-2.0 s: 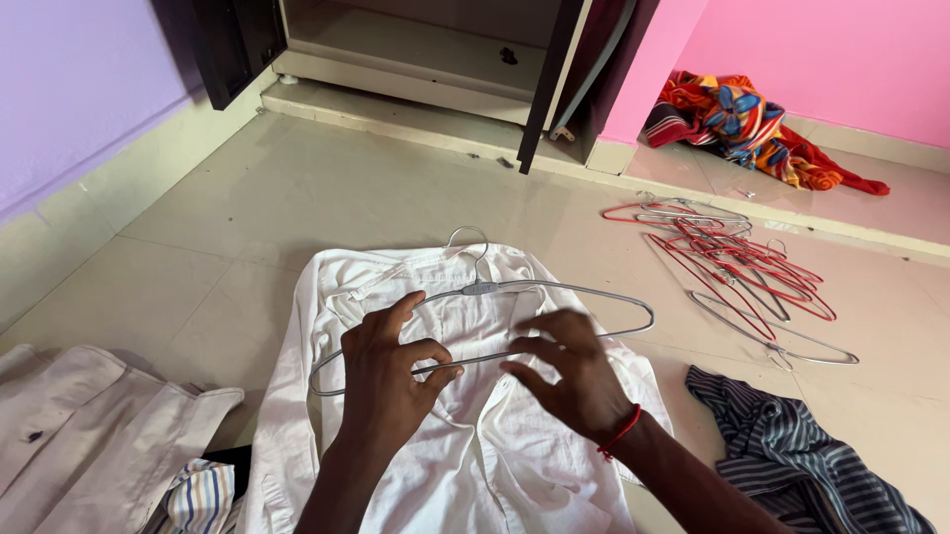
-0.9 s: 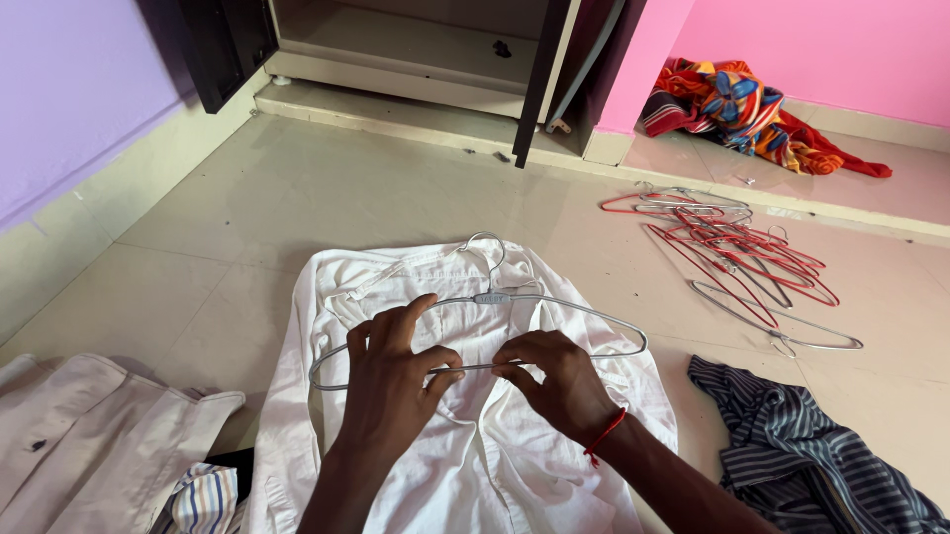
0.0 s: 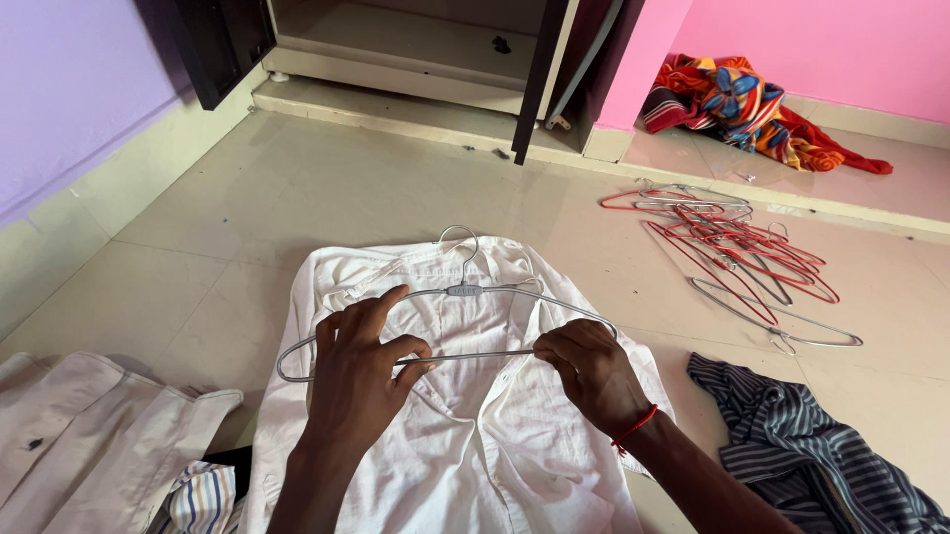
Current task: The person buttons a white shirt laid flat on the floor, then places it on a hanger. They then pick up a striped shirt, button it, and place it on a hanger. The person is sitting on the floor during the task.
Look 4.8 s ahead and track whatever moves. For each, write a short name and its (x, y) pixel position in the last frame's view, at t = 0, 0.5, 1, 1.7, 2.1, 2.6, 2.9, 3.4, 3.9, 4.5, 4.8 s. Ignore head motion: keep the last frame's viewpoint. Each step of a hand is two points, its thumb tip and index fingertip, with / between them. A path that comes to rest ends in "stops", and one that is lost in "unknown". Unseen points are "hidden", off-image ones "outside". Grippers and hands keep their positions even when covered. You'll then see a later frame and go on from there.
silver wire hanger: (457, 316) (455, 313) (459, 315) (460, 311) (466, 311) (487, 323) (491, 328) (497, 330) (509, 332) (516, 328) (516, 332)
left hand: (428, 369)/(418, 358) (423, 366)/(416, 355) (425, 370)/(410, 360) (389, 371)/(387, 338) (365, 388)/(334, 321) (368, 384)/(360, 358) (373, 382)/(367, 355) (379, 374)/(368, 355) (398, 382)/(379, 368) (413, 379)/(373, 370) (411, 381)/(373, 373)
right hand: (547, 357)/(544, 350) (566, 350)/(570, 344) (587, 346)/(588, 336) (606, 336)/(605, 330) (612, 338)/(620, 333) (621, 351)/(621, 308) (618, 371)/(619, 324) (622, 363)/(625, 345) (631, 361)/(638, 351) (593, 360)/(614, 330) (562, 367)/(564, 299)

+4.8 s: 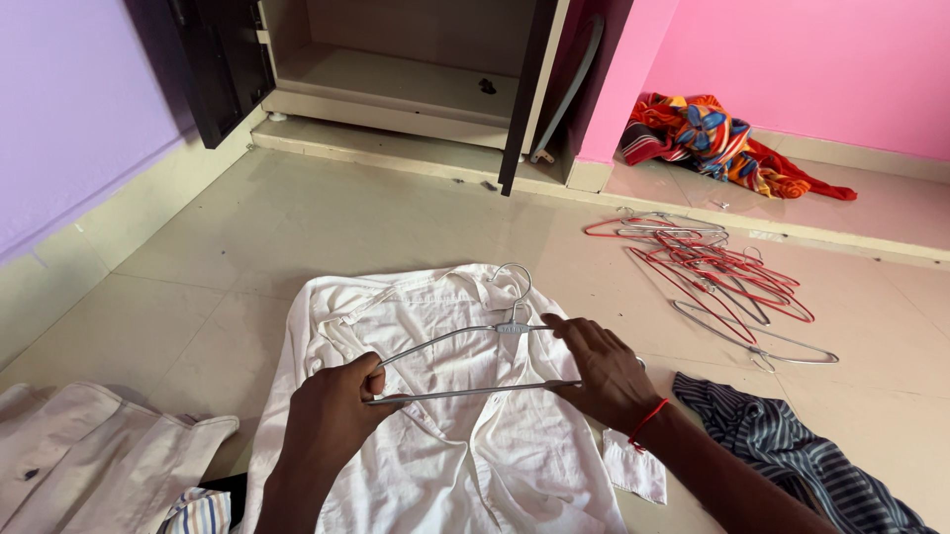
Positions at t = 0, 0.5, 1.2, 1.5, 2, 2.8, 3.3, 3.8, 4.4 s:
silver wire hanger: (503, 353) (479, 368) (477, 371) (485, 377) (486, 377) (459, 399) (440, 389) (447, 417) (459, 402)
left hand: (404, 402)/(367, 395) (426, 420)/(425, 343) (425, 423)/(422, 345) (433, 429)/(433, 347) (437, 426)/(431, 346) (417, 337)/(442, 377) (436, 362)/(454, 352) (452, 356)/(455, 354) (461, 376)/(469, 380)
right hand: (548, 387)/(547, 320) (521, 393)/(516, 344) (503, 420)/(502, 335) (496, 365)/(504, 307) (494, 367)/(508, 307) (467, 401)/(465, 392) (479, 375)/(474, 353) (466, 390)/(468, 379) (511, 384)/(504, 334)

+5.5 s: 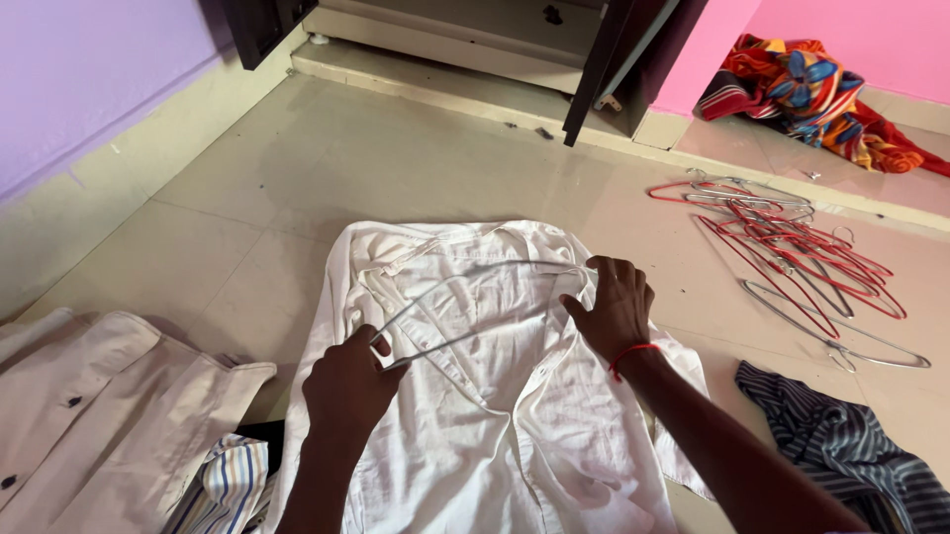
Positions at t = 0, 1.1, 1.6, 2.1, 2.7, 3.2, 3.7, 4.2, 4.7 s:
silver wire hanger: (475, 294) (446, 293) (481, 264) (484, 251) (472, 250) stops
white long-sleeved shirt: (497, 405) (466, 372) (471, 375) (475, 361) (480, 355) (477, 359) (488, 398) (495, 424) (488, 415)
left hand: (407, 368)/(382, 355) (409, 359)/(381, 356) (453, 318)/(435, 307) (454, 295)/(439, 273) (399, 243)/(391, 257) (460, 298)/(454, 297) (521, 530)/(504, 498) outside (503, 501)/(491, 488)
right hand: (566, 300)/(589, 264) (565, 276)/(562, 272) (543, 283)/(542, 282) (464, 299)/(461, 266) (454, 284)/(460, 282) (496, 294)/(494, 295) (517, 472)/(531, 463) (531, 524)/(540, 493) (523, 436)/(532, 444)

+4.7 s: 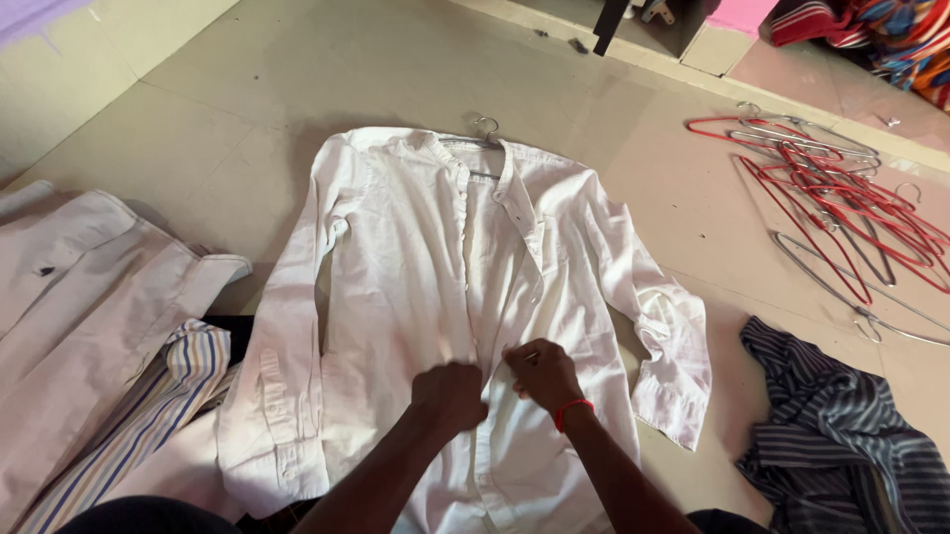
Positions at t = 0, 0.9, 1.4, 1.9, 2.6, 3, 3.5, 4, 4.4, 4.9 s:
left hand: (477, 408)/(468, 396) (478, 342)/(481, 343) (476, 337)/(480, 340) (473, 335)/(475, 337) (471, 339)/(472, 335) (468, 340)/(470, 331) (468, 341)/(472, 331) (469, 345)/(469, 343) (469, 345)/(469, 340) (477, 350)/(472, 342)
right hand: (507, 353)/(516, 362) (502, 331)/(494, 344) (497, 335)/(489, 341) (495, 341)/(484, 341) (477, 349)/(477, 345) (481, 344)/(480, 347) (483, 345)/(480, 350) (480, 348)/(482, 350) (482, 344)/(480, 345) (488, 350)/(485, 348)

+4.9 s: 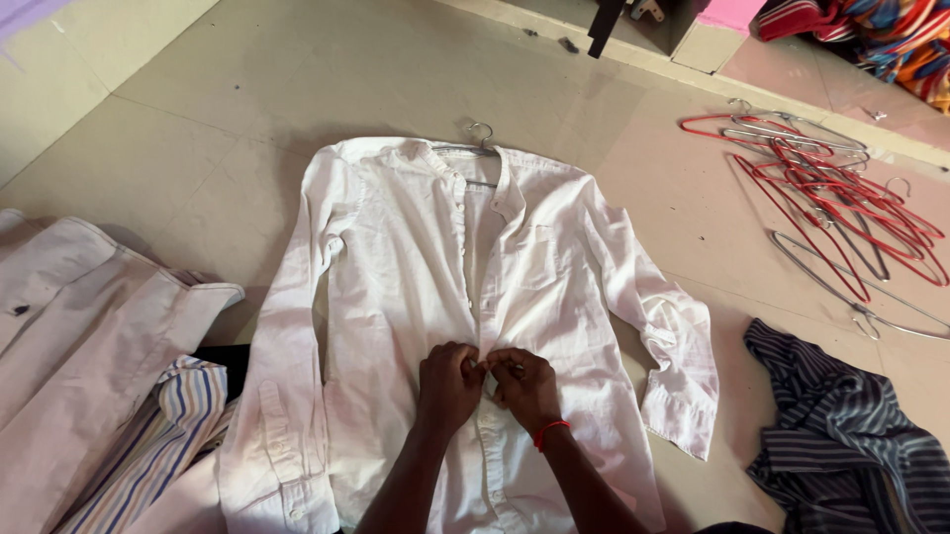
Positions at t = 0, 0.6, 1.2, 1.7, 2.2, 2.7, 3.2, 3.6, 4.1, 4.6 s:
left hand: (482, 366)/(476, 358) (489, 374)/(476, 374) (489, 375)/(478, 376) (487, 373)/(472, 372) (463, 333)/(458, 324) (472, 312)/(475, 314) (467, 312)/(472, 316) (469, 315)/(472, 318) (467, 318)/(474, 319) (470, 309)/(473, 313)
right hand: (493, 365)/(489, 363) (486, 332)/(503, 324) (500, 330)/(507, 324) (485, 295)/(490, 315) (484, 312)/(479, 310) (484, 308)/(486, 304) (483, 311)/(478, 306) (487, 315)/(476, 309) (481, 317)/(479, 308) (478, 317)/(478, 310)

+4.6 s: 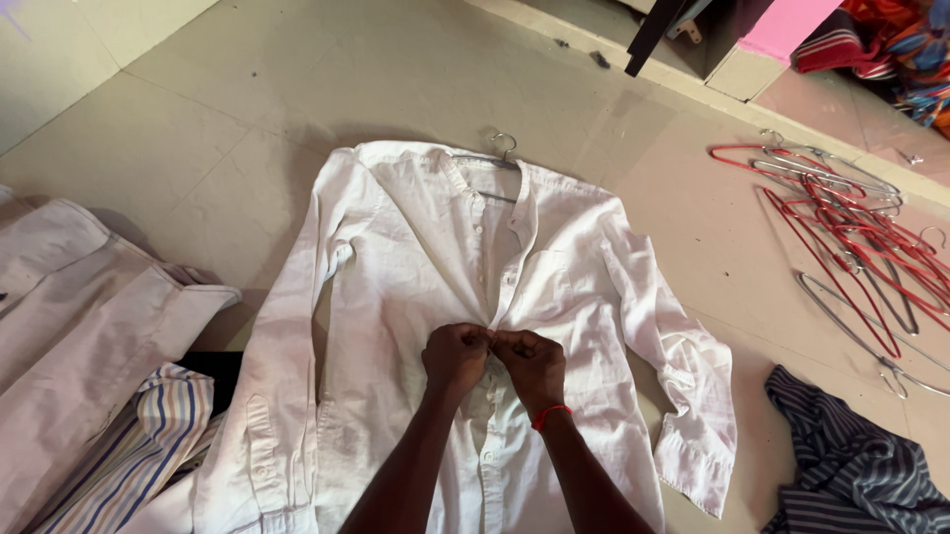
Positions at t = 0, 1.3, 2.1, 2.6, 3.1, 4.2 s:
silver wire hanger: (497, 175) (497, 175) (497, 175) (499, 253) (496, 268) (496, 268)
white long-sleeved shirt: (485, 352) (485, 351) (485, 367) (480, 437) (480, 449) (483, 434)
left hand: (487, 333)/(489, 337) (500, 361)/(495, 358) (408, 377)/(411, 367) (403, 469)/(401, 463) (455, 423)/(443, 418) (476, 403)/(483, 403)
right hand: (495, 343)/(495, 335) (493, 335)/(511, 358) (543, 367)/(544, 357) (551, 460)/(555, 438) (519, 461)/(551, 460) (516, 396)/(514, 399)

